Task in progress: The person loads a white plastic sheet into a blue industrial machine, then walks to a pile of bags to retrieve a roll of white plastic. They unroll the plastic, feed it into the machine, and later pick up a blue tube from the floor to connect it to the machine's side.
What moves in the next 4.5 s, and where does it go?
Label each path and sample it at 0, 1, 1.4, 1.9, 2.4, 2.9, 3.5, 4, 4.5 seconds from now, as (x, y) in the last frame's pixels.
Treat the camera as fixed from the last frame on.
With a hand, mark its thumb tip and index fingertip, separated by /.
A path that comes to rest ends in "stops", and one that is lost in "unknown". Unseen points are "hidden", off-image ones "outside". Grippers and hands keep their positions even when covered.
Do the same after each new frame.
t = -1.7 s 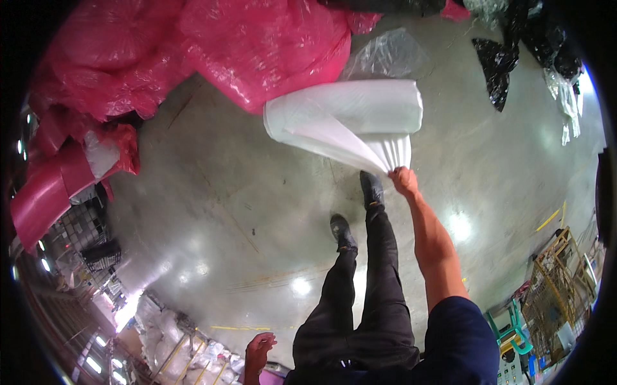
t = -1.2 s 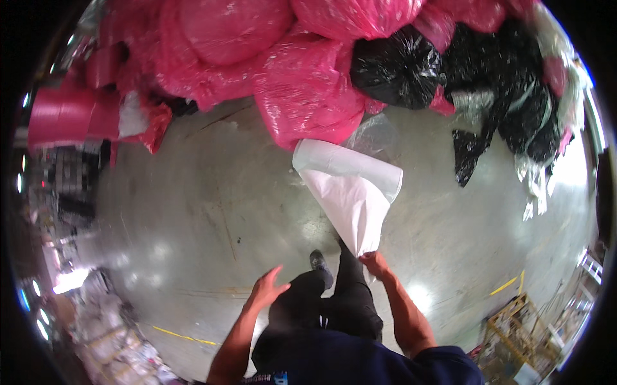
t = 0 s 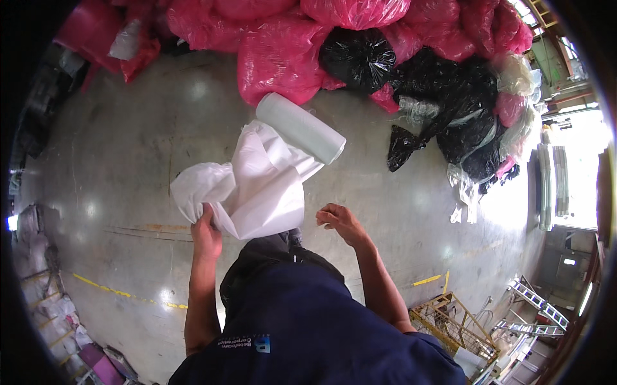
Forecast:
white plastic sheet roll: (300, 130) (305, 118) (303, 129) (296, 135) (283, 147) (221, 251) (203, 368) outside outside
left hand: (203, 205)/(207, 198) (257, 102)/(257, 104) (265, 105)/(267, 106) (255, 125)/(255, 126) (244, 192)/(245, 192) (229, 301)/(226, 297) outside outside outside
right hand: (322, 214)/(320, 219) (350, 153)/(350, 165) (349, 147)/(346, 156) (349, 147)/(347, 155) (322, 111)/(325, 114) (203, 195)/(211, 189) (169, 355)/(170, 344) outside outside

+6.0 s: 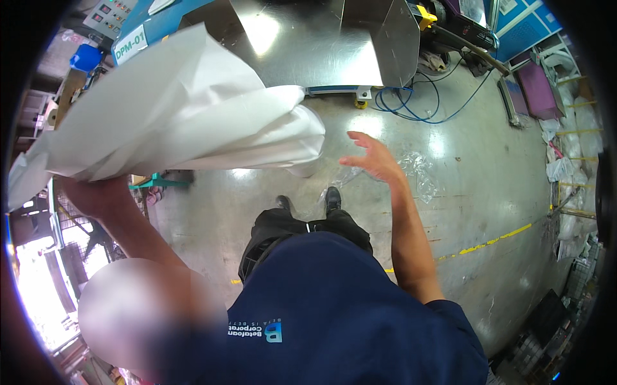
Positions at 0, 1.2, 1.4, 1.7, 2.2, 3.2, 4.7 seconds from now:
white plastic sheet roll: (294, 140) (107, 181) (143, 161) (206, 118) (269, 109) (272, 114) (294, 127)

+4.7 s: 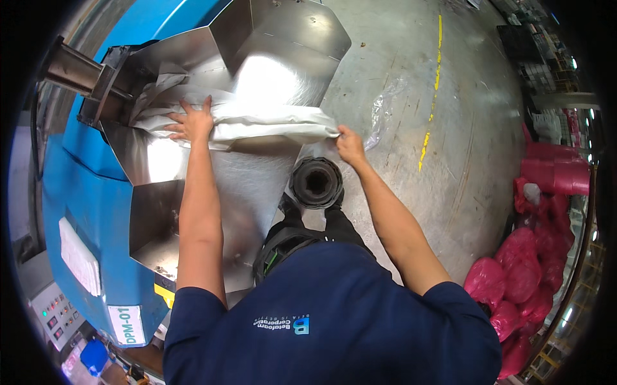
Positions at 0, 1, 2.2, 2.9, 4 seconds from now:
white plastic sheet roll: (316, 182) (316, 188) (318, 184) (332, 175) (325, 181)
white foam pad: (80, 256) (80, 256) (80, 256) (65, 256) (125, 112)
left hand: (210, 97)/(180, 99) (175, 99)/(136, 92) (173, 83)/(146, 117) (239, 99)/(210, 95) (214, 104)/(189, 109)
right hand: (337, 135)/(336, 130) (310, 156)/(307, 150) (256, 128)/(261, 122) (85, 253)/(70, 247) (139, 93)/(132, 93)

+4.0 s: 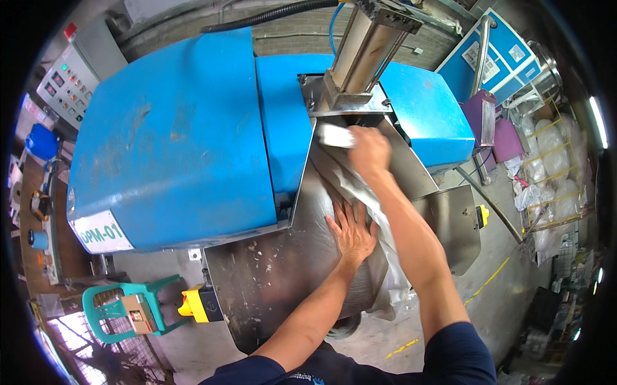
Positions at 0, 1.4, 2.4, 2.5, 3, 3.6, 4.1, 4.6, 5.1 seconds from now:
white plastic sheet roll: (345, 324) (341, 321) (336, 311) stops
white foam pad: (336, 136) (438, 353) outside outside (364, 365) (167, 116) (167, 116) (167, 116) hidden
left hand: (374, 222)/(359, 200) (374, 220)/(356, 200) (239, 357)/(232, 365) (243, 354)/(239, 355) (283, 326)/(281, 316) (280, 314)/(279, 294) (277, 317)/(275, 312) (245, 301)/(238, 292) (228, 305)/(214, 298)
right hand: (359, 142)/(355, 133) (432, 373)/(440, 366) outside outside outside/(371, 384) (139, 311)/(143, 271) (375, 379)/(369, 375) (329, 349)/(326, 351) (332, 328)/(330, 328)

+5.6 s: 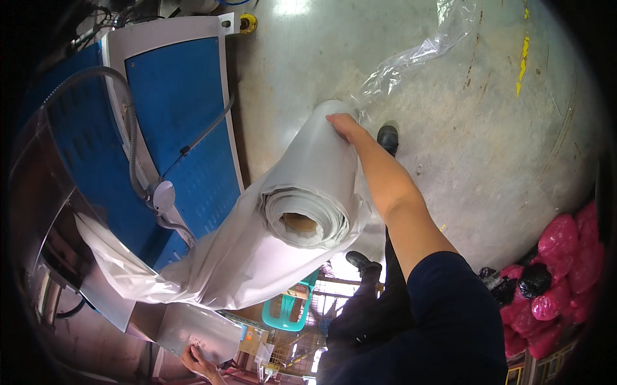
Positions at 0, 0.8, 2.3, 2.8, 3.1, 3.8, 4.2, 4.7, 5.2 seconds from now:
clear plastic film scrap: (415, 56) (491, 214) (456, 343) (465, 352) (461, 351) (447, 353) (443, 361) (449, 356) (456, 350)
left hand: (191, 348)/(191, 348) (190, 344)/(188, 341) (472, 347)/(468, 344) (461, 366)/(458, 364) (469, 353)/(465, 346) (448, 357)/(445, 355) (444, 352)/(442, 348) (462, 352)/(460, 345) (454, 357)/(454, 356)
right hand: (328, 116)/(330, 119) (427, 280)/(427, 278) (426, 359)/(425, 355) (453, 354)/(456, 352) (451, 362)/(454, 361) (443, 358)/(445, 357) (437, 359)/(437, 360) (436, 359)/(437, 360) (449, 356)/(451, 354)

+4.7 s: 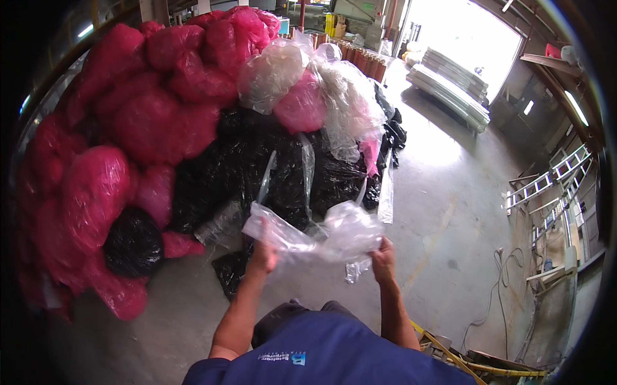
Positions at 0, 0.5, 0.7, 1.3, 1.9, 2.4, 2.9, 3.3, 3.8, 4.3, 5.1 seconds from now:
clear plastic film scrap: (318, 236) (298, 192) (283, 178) (295, 163) (386, 53) hidden hidden hidden hidden hidden hidden
left hand: (266, 225)/(277, 229) (299, 184)/(299, 179) (286, 168)/(284, 160) (290, 161)/(284, 145) (250, 266)/(248, 269) (282, 261)/(285, 263) (323, 280)/(323, 279) (266, 339)/(254, 352) (130, 213)/(111, 201) unknown
right hand: (368, 249)/(368, 237) (319, 190)/(312, 184) (308, 168)/(295, 174) (293, 150)/(285, 153) (374, 48)/(390, 55) (281, 121)/(281, 117) (257, 217)/(256, 217) (269, 201)/(271, 199) (224, 252)/(227, 251) (201, 306)/(204, 302) (174, 383)/(174, 382)

